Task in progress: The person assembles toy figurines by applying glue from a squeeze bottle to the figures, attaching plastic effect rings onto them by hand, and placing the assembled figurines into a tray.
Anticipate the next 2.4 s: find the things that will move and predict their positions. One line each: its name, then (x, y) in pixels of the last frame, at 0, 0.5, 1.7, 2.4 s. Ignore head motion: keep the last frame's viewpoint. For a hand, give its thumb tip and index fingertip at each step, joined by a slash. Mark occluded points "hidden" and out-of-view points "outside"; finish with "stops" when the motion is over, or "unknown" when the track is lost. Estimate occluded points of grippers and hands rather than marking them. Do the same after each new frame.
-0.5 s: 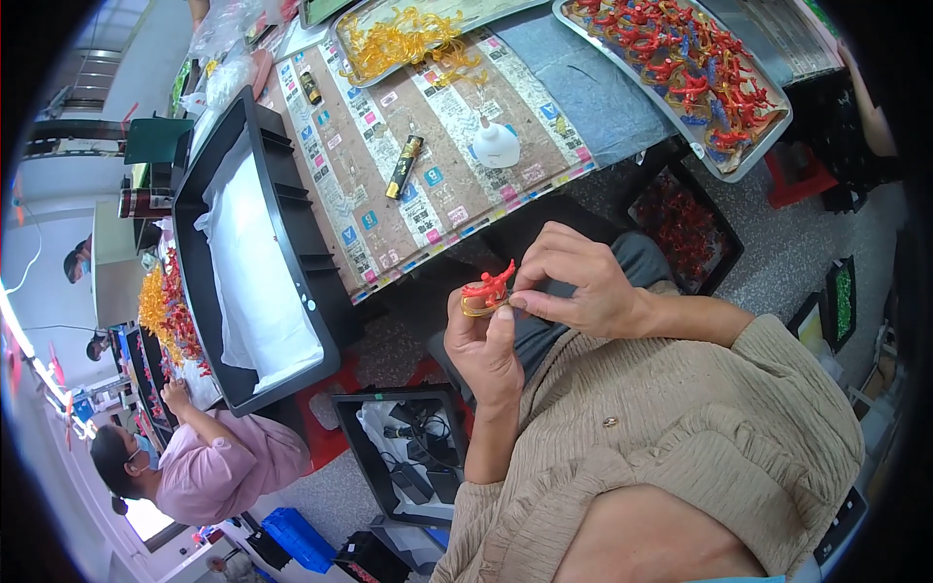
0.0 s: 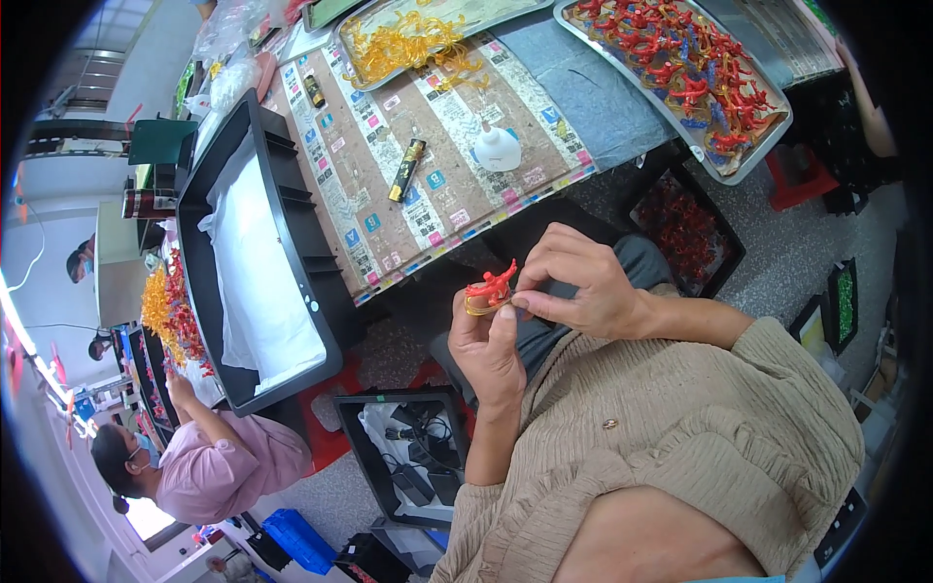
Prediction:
red and blue toy figurine with yellow ring: (490, 290) (498, 274) (590, 97) (578, 85)
left hand: (501, 307)/(489, 286) (498, 300)/(499, 273) (547, 282)/(528, 248) (316, 385)/(304, 364)
right hand: (526, 300)/(531, 287) (530, 284)/(532, 271) (612, 108)/(612, 96) (619, 151)/(616, 122)

